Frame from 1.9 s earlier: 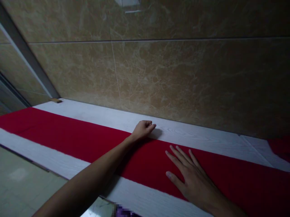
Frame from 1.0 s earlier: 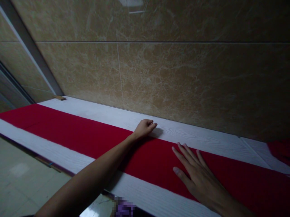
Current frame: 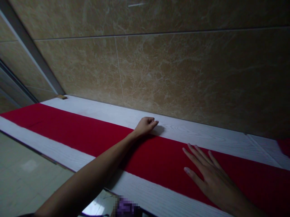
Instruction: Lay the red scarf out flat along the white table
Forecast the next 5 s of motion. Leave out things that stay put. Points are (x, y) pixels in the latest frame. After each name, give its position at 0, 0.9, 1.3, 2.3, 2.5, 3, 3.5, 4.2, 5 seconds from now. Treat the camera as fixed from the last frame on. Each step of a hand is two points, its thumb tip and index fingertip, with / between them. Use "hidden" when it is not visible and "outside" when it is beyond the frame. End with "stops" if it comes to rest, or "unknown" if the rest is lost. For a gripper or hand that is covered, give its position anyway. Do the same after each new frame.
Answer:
right hand: (183, 168)/(182, 150) (249, 181)/(233, 174) unknown

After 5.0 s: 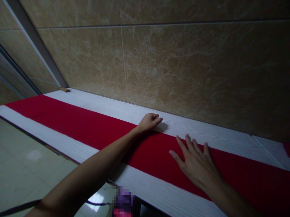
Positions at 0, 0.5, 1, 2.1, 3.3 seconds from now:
right hand: (170, 153)/(178, 138) (191, 159)/(197, 144) (244, 179)/(222, 168) (184, 155)/(185, 141) (176, 159)/(177, 144)

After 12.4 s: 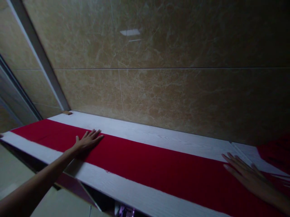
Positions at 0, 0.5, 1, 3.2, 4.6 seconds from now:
right hand: (224, 167)/(221, 157) (221, 169)/(217, 157) (220, 168)/(218, 157) (219, 172)/(214, 158) (218, 170)/(213, 157)

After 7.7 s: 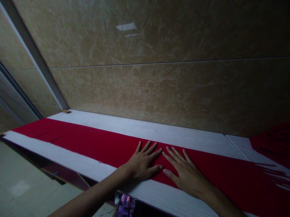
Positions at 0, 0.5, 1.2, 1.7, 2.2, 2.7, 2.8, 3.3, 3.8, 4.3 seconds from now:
right hand: (162, 170)/(163, 153) (216, 181)/(207, 167) (241, 186)/(230, 173) (242, 182)/(232, 168) (260, 173)/(240, 152) (261, 184)/(229, 155) (261, 184)/(230, 155) (267, 187)/(230, 155) (265, 189)/(240, 165) (261, 186)/(255, 176)

